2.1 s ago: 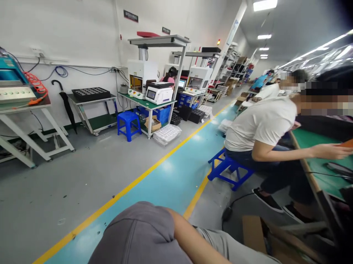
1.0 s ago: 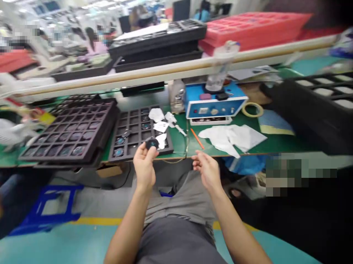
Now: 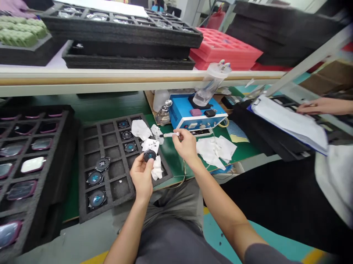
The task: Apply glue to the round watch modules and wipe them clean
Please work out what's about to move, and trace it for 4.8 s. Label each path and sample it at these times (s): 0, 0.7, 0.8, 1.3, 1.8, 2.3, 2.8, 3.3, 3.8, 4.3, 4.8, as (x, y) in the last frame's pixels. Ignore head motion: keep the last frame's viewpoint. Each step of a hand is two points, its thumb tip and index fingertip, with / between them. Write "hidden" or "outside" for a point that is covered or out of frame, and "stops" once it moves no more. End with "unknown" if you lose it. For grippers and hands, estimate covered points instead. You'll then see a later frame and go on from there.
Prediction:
round black watch module: (149, 155) (156, 161) (157, 161) (159, 163) (159, 163) (158, 164) (158, 163) (154, 161) (120, 159) (115, 154) (116, 154)
glue syringe: (171, 135) (170, 132) (170, 133) (168, 137) (170, 138) (174, 139) (182, 138) (173, 132) (162, 147) stops
thin clear tube with nozzle: (181, 176) (181, 176) (181, 176) (181, 176) (181, 176) (181, 176) (181, 176) (181, 176) (196, 169) (216, 160) (217, 160)
left hand: (154, 158)/(146, 154) (157, 159)/(152, 155) (158, 159)/(153, 155) (157, 161)/(154, 155) (157, 161)/(154, 156) (158, 160)/(154, 155) (158, 160)/(154, 155) (155, 162)/(148, 158) (137, 158)/(125, 155) (129, 150)/(117, 145) (132, 153)/(119, 146)
right hand: (174, 135)/(172, 132) (206, 116)/(190, 138) (202, 119)/(189, 142) (191, 124)/(185, 143) (189, 123)/(184, 142) (192, 123)/(186, 142) (200, 120)/(193, 139) (173, 129)/(168, 128) (197, 156)/(193, 155) (215, 162)/(210, 162) (214, 165)/(209, 166)

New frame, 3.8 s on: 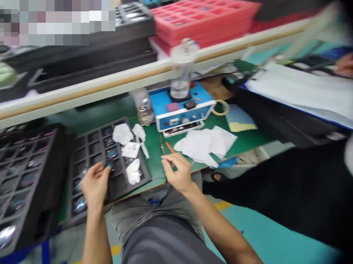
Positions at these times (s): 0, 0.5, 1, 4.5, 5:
thin clear tube with nozzle: (165, 175) (197, 161) (197, 161) (184, 162) (184, 162)
left hand: (112, 165)/(105, 163) (106, 159)/(96, 155) (108, 161)/(98, 156) (181, 227)/(183, 213) unknown
right hand: (167, 161)/(162, 160) (192, 165)/(187, 165) (192, 167)/(187, 168) (170, 193)/(172, 194) (186, 204)/(181, 199)

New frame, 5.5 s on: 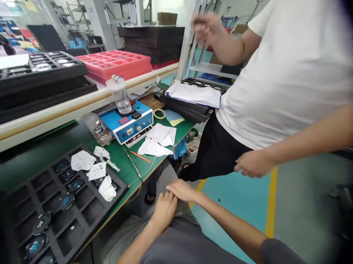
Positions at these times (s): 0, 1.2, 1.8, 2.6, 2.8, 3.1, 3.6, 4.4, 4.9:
thin clear tube with nozzle: (151, 164) (173, 152) (168, 152) (151, 160) stops
white paper slip: (160, 133) (160, 133) (160, 133) (160, 133) (160, 133) (161, 133) (163, 129) (165, 123) (167, 122)
left hand: (175, 200)/(172, 197) (169, 164)/(157, 151) (144, 154)/(149, 142) (136, 168)/(139, 167) (132, 167)/(125, 156) (134, 170)/(127, 158) (132, 172)/(130, 162) (130, 169)/(126, 163) (134, 167)/(126, 159)
right hand: (166, 188)/(170, 193) (178, 143)/(180, 138) (173, 143)/(170, 142) (157, 141)/(155, 137) (160, 132)/(157, 130) (166, 127)/(169, 122) (167, 124)/(170, 124) (174, 118)/(177, 117) (180, 124)/(177, 125)

